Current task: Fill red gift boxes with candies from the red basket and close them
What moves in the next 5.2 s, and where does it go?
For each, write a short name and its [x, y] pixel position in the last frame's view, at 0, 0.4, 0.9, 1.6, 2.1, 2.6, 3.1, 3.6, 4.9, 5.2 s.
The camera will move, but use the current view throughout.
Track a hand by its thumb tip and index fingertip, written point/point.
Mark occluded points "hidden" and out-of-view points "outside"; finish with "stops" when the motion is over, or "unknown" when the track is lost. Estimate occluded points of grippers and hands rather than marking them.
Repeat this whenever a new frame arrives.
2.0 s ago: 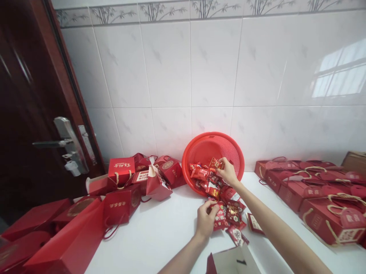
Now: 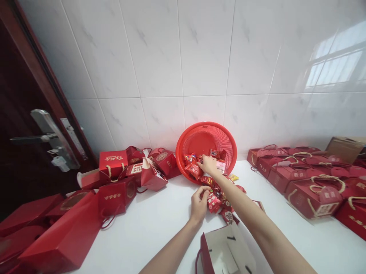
red gift box with round emblem: [228, 254] [228, 254] [228, 254] [228, 254] [228, 254] [228, 254] [228, 254] [228, 254] hidden [225, 242]
bunch of red wrapped candies: [213, 201] [213, 201] [214, 199] [205, 194] [206, 191] [205, 188] [205, 187] [205, 184] [232, 202] [241, 215]
left hand: [209, 190]/[211, 190] [209, 190]/[211, 190] [206, 189]/[212, 192] [198, 184]/[199, 189] [198, 184]/[198, 189] [197, 183]/[198, 188] [196, 182]/[195, 189] [196, 171]/[194, 178] [216, 190]/[212, 195] [227, 208]/[215, 213]
right hand: [198, 163]/[200, 161] [202, 160]/[201, 159] [221, 186]/[212, 183] [226, 185]/[220, 185] [212, 207]/[207, 193] [219, 179]/[219, 184] [212, 208]/[212, 201] [212, 203]/[213, 204] unknown

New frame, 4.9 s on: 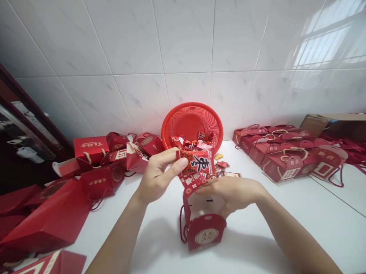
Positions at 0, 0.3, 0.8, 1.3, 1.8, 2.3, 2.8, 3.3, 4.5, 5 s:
red gift box with round emblem: hidden [201, 206] [200, 204] [199, 204] [195, 207] [192, 203] [191, 205] [187, 204] [186, 202] [191, 196]
bunch of red wrapped candies: [196, 167] [206, 179] [201, 177] [199, 183] [195, 202] [195, 202] [195, 202] hidden hidden hidden
left hand: [191, 163]/[189, 168] [202, 178]/[192, 183] [194, 169]/[186, 181] [192, 176]/[183, 188] [186, 194]/[184, 203] [184, 198]/[189, 186] [188, 211]/[195, 190] [183, 203]/[184, 188] [180, 199]/[182, 194] [190, 176]/[192, 175]

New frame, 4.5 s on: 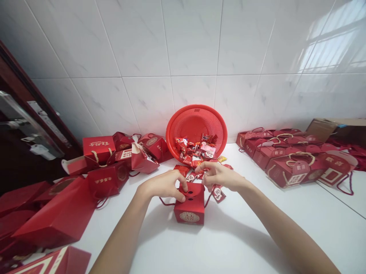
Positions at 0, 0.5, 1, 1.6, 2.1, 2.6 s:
red gift box with round emblem: [190, 204] [195, 198] [207, 188] [215, 187] [210, 191] [227, 178]
left hand: [185, 200]/[186, 195] [195, 178]/[197, 176] [205, 174]/[208, 160] [214, 181]/[210, 167] [204, 194]/[203, 186] [216, 194]/[215, 163]
right hand: [204, 184]/[196, 174] [200, 174]/[197, 163] [203, 169]/[203, 155] [213, 155]/[214, 145] [205, 179]/[201, 166] [238, 158]/[230, 156]

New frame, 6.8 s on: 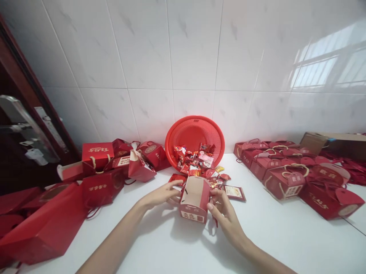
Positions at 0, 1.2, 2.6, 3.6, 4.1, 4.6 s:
red gift box with cream label: [195, 199] [192, 211] [183, 217] stops
left hand: [185, 195]/[187, 184] [179, 210]/[191, 188] [185, 188]/[188, 180] [195, 173]/[196, 172] [193, 175]/[193, 171] [193, 176]/[193, 173]
right hand: [210, 202]/[209, 196] [218, 199]/[215, 201] [214, 208]/[218, 179] [212, 187]/[213, 175] [199, 184]/[200, 171] [201, 183]/[201, 174]

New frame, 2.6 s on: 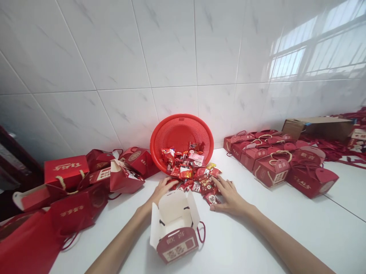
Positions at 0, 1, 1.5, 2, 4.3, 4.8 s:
left hand: [177, 192]/[180, 182] [185, 175]/[188, 174] [184, 177]/[184, 173] [184, 179]/[185, 174] [191, 199]/[192, 192] [182, 177]/[183, 177]
right hand: [209, 208]/[210, 177] [205, 186]/[205, 174] [192, 186]/[191, 172] [193, 184]/[193, 175] [198, 181]/[198, 180] [203, 174]/[206, 176]

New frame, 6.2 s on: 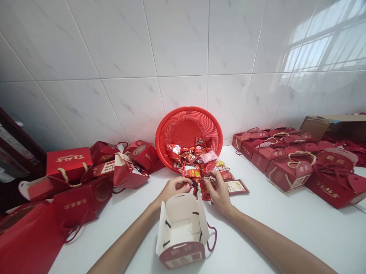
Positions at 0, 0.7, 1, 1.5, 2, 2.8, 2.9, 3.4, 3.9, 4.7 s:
handful of small wrapped candies: [193, 186] [193, 179] [188, 187] [190, 188] [194, 186] [195, 185] [195, 184] [196, 187] [195, 186] [201, 190]
dark red candy packet: hidden [205, 182] [203, 182] [203, 181] [213, 175] [234, 180] [236, 179] [227, 182] [232, 181] [218, 194]
left hand: [191, 187]/[192, 183] [191, 183]/[186, 174] [191, 188]/[190, 182] [191, 189]/[194, 182] [193, 194]/[195, 178] [193, 191]/[196, 180] [194, 189]/[197, 179] [197, 191]/[201, 178] [195, 192]/[200, 179] [200, 192]/[200, 196]
right hand: [206, 179]/[208, 176] [199, 186]/[201, 187] [203, 180]/[206, 178] [203, 180]/[205, 175] [210, 175]/[215, 175] [231, 175]/[232, 178] [233, 175]/[234, 176] [224, 191]/[223, 186] [225, 184]/[226, 180] [209, 193]/[207, 187]

